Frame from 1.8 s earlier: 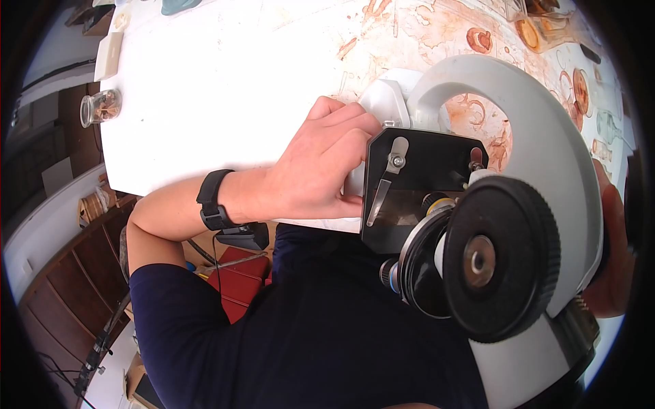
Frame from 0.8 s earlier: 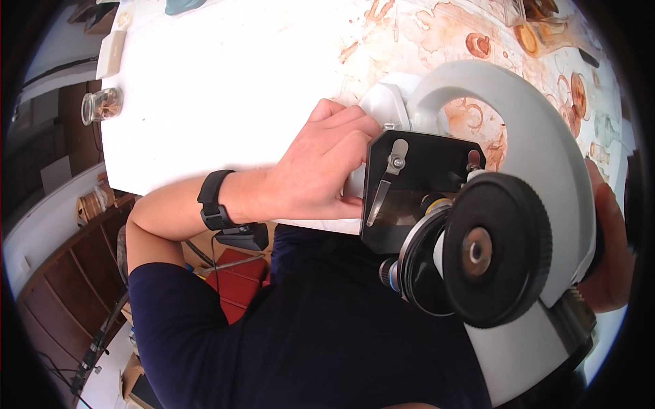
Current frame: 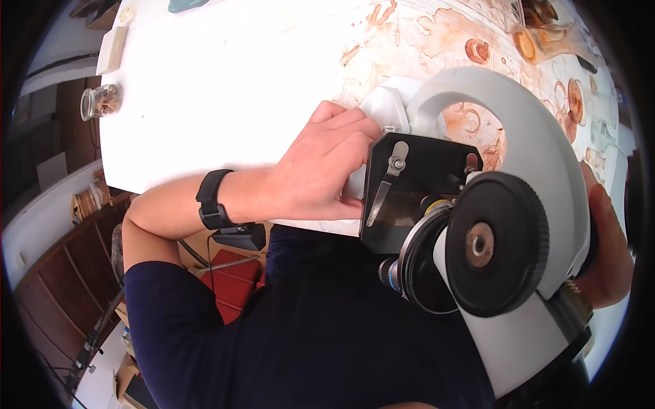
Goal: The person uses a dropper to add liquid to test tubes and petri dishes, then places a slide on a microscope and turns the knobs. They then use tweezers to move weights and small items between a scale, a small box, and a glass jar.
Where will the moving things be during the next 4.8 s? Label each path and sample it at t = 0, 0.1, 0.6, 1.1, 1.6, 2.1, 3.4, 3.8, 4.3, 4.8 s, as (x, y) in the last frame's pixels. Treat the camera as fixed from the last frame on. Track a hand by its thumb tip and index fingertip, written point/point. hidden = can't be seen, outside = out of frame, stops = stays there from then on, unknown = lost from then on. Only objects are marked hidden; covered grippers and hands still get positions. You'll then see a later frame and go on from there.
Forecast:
black microscope focus knob: (593, 241) (590, 245) (587, 241) stops
right hand: (602, 190)/(546, 154) (599, 184)/(556, 174) (521, 238)/(548, 172) (545, 220)/(561, 139) (562, 203)/(557, 117) (578, 193)/(555, 113) (604, 163)/(551, 116) (599, 152)/(542, 119) unknown

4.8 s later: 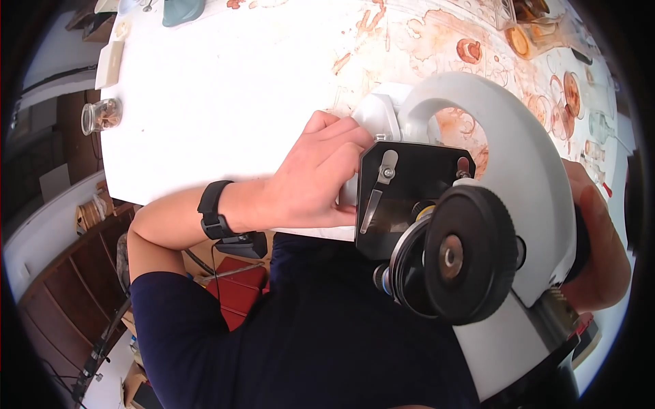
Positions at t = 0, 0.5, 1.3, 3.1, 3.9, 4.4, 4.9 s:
black microscope focus knob: (581, 242) (588, 241) (612, 238) hidden hidden hidden hidden
left hand: (365, 205)/(354, 171) (364, 198)/(355, 167) (380, 205)/(371, 155) (378, 203)/(368, 158) (376, 198)/(358, 166) stops
right hand: (602, 133)/(539, 121) (603, 146)/(543, 143) (586, 162)/(531, 172) unknown

